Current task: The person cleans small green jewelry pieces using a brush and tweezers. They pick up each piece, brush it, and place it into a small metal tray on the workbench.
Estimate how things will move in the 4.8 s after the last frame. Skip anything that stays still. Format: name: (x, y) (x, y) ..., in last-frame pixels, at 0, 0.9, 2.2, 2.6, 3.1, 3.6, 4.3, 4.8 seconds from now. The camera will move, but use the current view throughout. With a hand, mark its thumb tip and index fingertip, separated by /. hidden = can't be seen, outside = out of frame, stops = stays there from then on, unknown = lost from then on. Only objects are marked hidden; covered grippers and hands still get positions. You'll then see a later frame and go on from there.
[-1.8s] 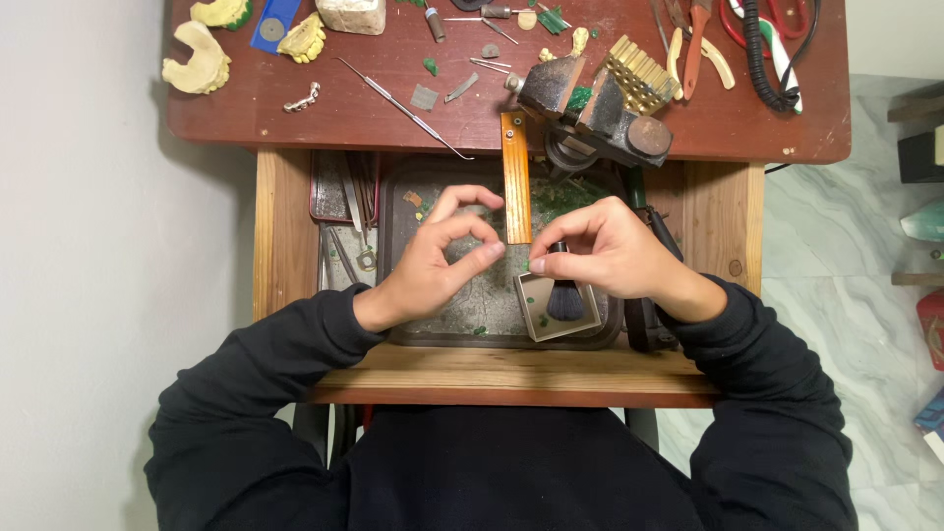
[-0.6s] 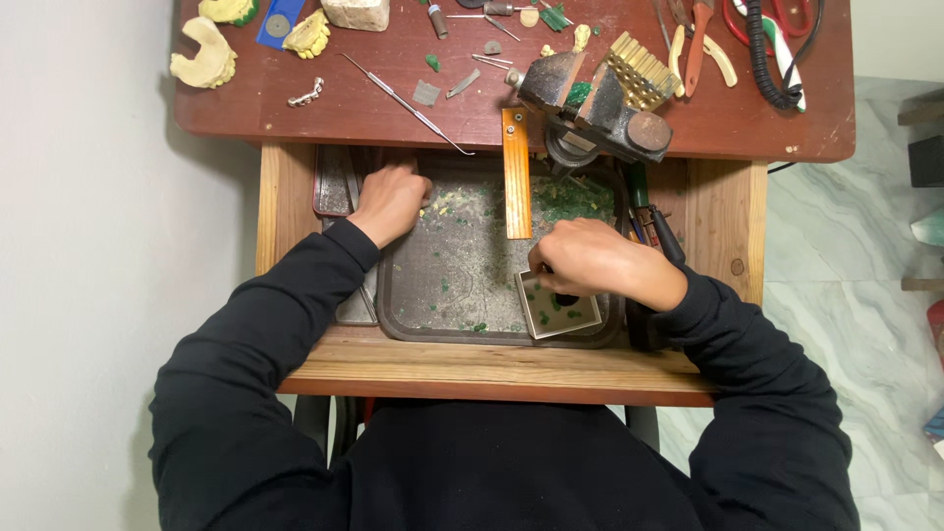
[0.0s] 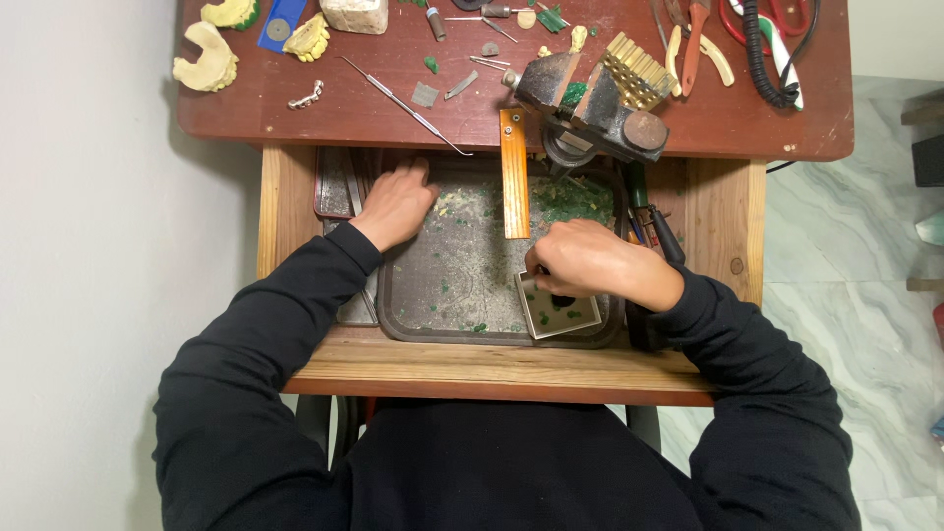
black soft-bristled brush: (563, 298) (563, 300) (501, 233) (499, 255) (501, 239) (514, 235) (506, 252) (504, 235)
small green jewelry piece: hidden (456, 200) hidden hidden hidden (490, 252) hidden hidden
left hand: (423, 201)/(425, 200) (453, 205)/(454, 191) (482, 254)/(477, 231) (485, 252)/(482, 233) (486, 258)/(484, 235) (489, 265)/(483, 241) (499, 259)/(490, 245) (499, 258)/(488, 250)
right hand: (539, 282)/(539, 278) (536, 283)/(539, 281) (521, 250)/(505, 249) (514, 273)/(500, 273) (519, 259)/(502, 259) (522, 252)/(516, 247) (514, 272)/(505, 270) (516, 255)/(504, 247)

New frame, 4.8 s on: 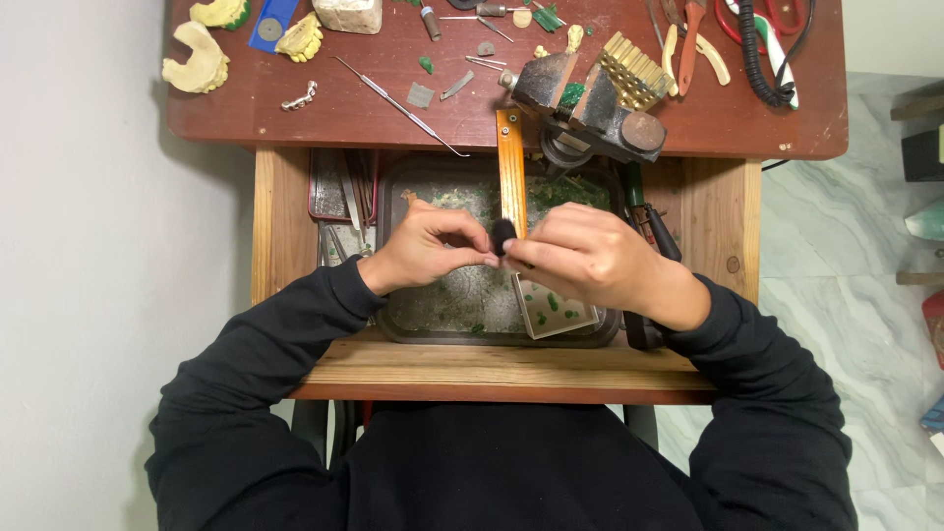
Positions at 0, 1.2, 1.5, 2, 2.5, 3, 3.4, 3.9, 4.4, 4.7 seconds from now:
black soft-bristled brush: (504, 237) (507, 270) (506, 266) (532, 250) (511, 268) (507, 262) (522, 246) (531, 256) (515, 258) (516, 268)
right hand: (516, 257)/(504, 249) (516, 281)/(512, 278) (511, 276)/(506, 274) (524, 251)/(528, 250) (514, 276)/(511, 273) (516, 267)/(514, 262) (525, 250)/(524, 249) (522, 259)/(514, 254) (512, 259)/(514, 256) (512, 273)/(509, 269)

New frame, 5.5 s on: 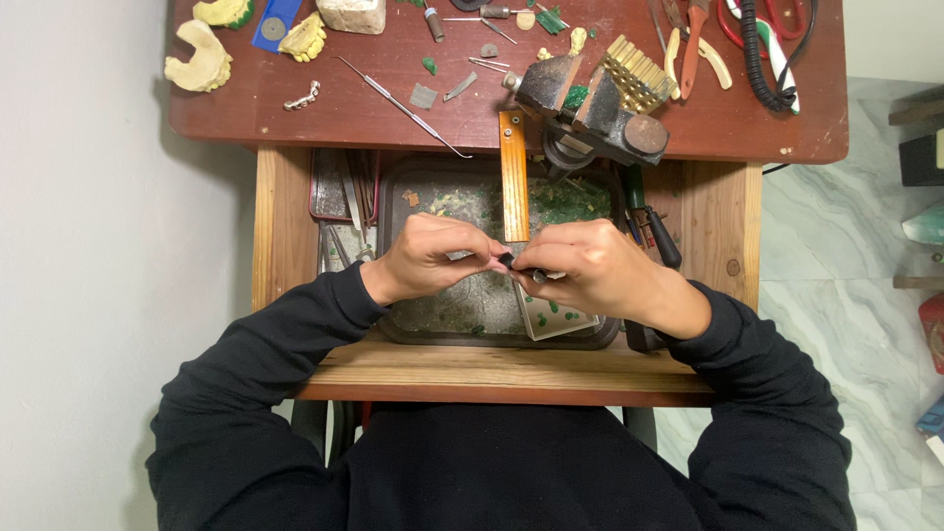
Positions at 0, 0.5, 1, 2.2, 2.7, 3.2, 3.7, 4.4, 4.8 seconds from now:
black soft-bristled brush: (519, 267) (523, 273) (523, 274) (558, 237) (562, 230) (566, 229) (558, 231) (555, 210) (557, 204)
small square tray: (556, 310) (556, 310) (556, 310) (562, 304) (536, 292) (466, 299) stops
left hand: (505, 260)/(488, 266) (506, 260)/(490, 264) (507, 263)/(492, 267) (549, 312)/(546, 305) (504, 272)/(502, 272) (442, 266)/(448, 268) (417, 188)/(416, 186) (476, 198)/(476, 193) (516, 198)/(518, 203)
right hand: (520, 271)/(517, 270) (526, 266)/(513, 268) (526, 268)/(512, 273) (535, 231)/(542, 233) (540, 224)/(546, 229) (543, 221)/(547, 225) (539, 224)/(545, 229) (542, 212)/(540, 206) (544, 208)/(544, 202)

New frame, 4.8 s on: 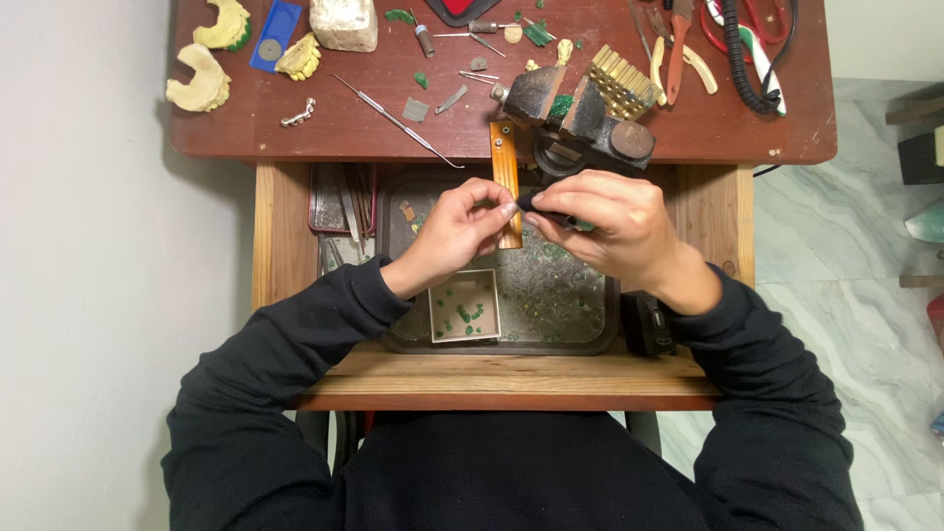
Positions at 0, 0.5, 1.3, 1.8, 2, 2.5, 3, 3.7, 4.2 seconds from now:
black soft-bristled brush: (546, 211) (540, 213) (551, 211) (532, 233) (536, 215) (547, 207) (538, 226) (550, 228) (548, 220)
left hand: (509, 206)/(512, 211) (508, 214)/(509, 216) (513, 214)/(513, 220) (511, 212)/(514, 209) (512, 215)/(514, 206) (515, 227)/(494, 197) (508, 248)/(498, 264) (508, 252)/(491, 278) (512, 253)/(495, 276)
right hand: (534, 215)/(533, 209) (526, 212)/(524, 209) (533, 210)/(531, 207) (522, 241)/(519, 233) (533, 222)/(527, 214) (539, 211)/(537, 198) (532, 232)/(530, 222) (529, 243)/(528, 238) (526, 232)/(527, 227)

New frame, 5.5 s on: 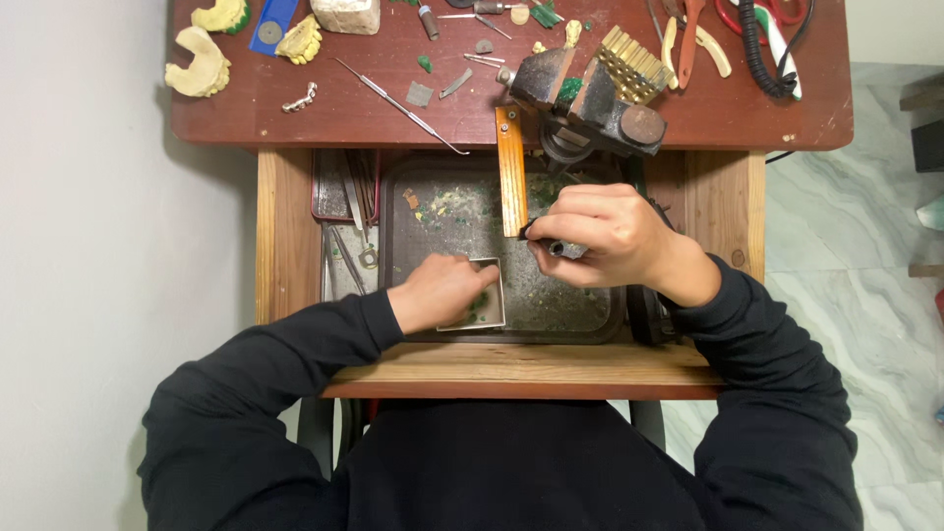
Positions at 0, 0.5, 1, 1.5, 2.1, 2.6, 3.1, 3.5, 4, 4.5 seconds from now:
black soft-bristled brush: (552, 242) (555, 238) (555, 239) (554, 238) (544, 226) (543, 216) (545, 209) (540, 219) stops
left hand: (465, 294)/(486, 281) (412, 204)/(413, 205) (420, 212)/(416, 211) (471, 224)/(475, 221) (504, 223)/(523, 209) (503, 220)/(535, 200) (504, 221)/(535, 196) (507, 222)/(529, 203) (508, 220)/(528, 205) (507, 223)/(525, 197)
right hand: (534, 239)/(528, 238) (538, 233)/(534, 234) (537, 233)/(535, 236) (534, 232)/(530, 233) (531, 227)/(523, 221) (531, 215)/(525, 212) (530, 211)/(527, 204) (522, 223)/(514, 219) stops

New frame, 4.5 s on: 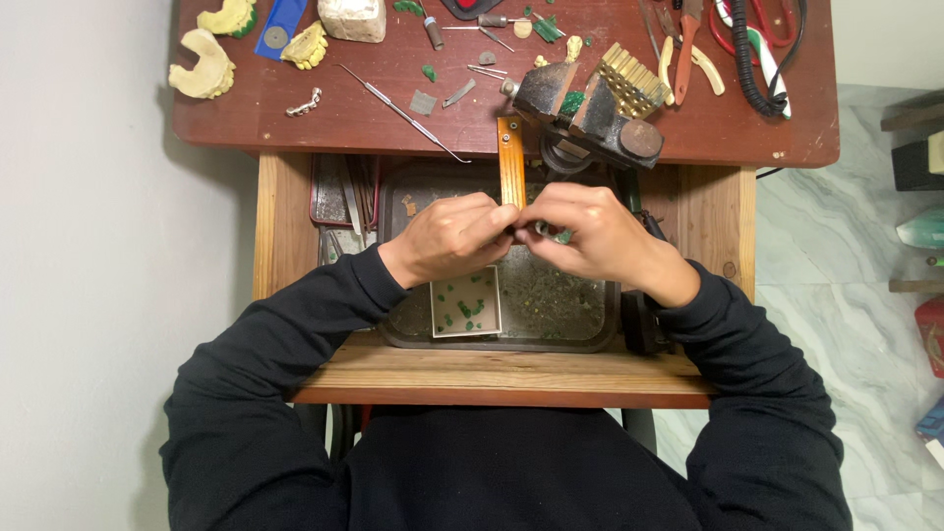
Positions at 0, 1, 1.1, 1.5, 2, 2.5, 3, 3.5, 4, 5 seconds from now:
black soft-bristled brush: (540, 227) (543, 214) (541, 226) (543, 213) (567, 199) (558, 207) (553, 198) (559, 195) (541, 213) (544, 218)
left hand: (507, 230)/(526, 205) (514, 229)/(517, 196) (512, 229)/(511, 198) (513, 228)/(508, 197) (504, 238)/(508, 216) (448, 243)/(453, 246) (423, 228)/(419, 224) (449, 204)/(448, 203) (515, 213)/(509, 199) (516, 214)/(510, 204)
right hand: (522, 229)/(512, 223) (532, 210)/(522, 205) (522, 227)/(512, 222) (531, 212)/(525, 205) (544, 197)/(544, 194) (540, 203)/(537, 203) (539, 198)/(535, 190) (543, 192)/(541, 187) (534, 213)/(523, 208) (534, 214)/(525, 209)

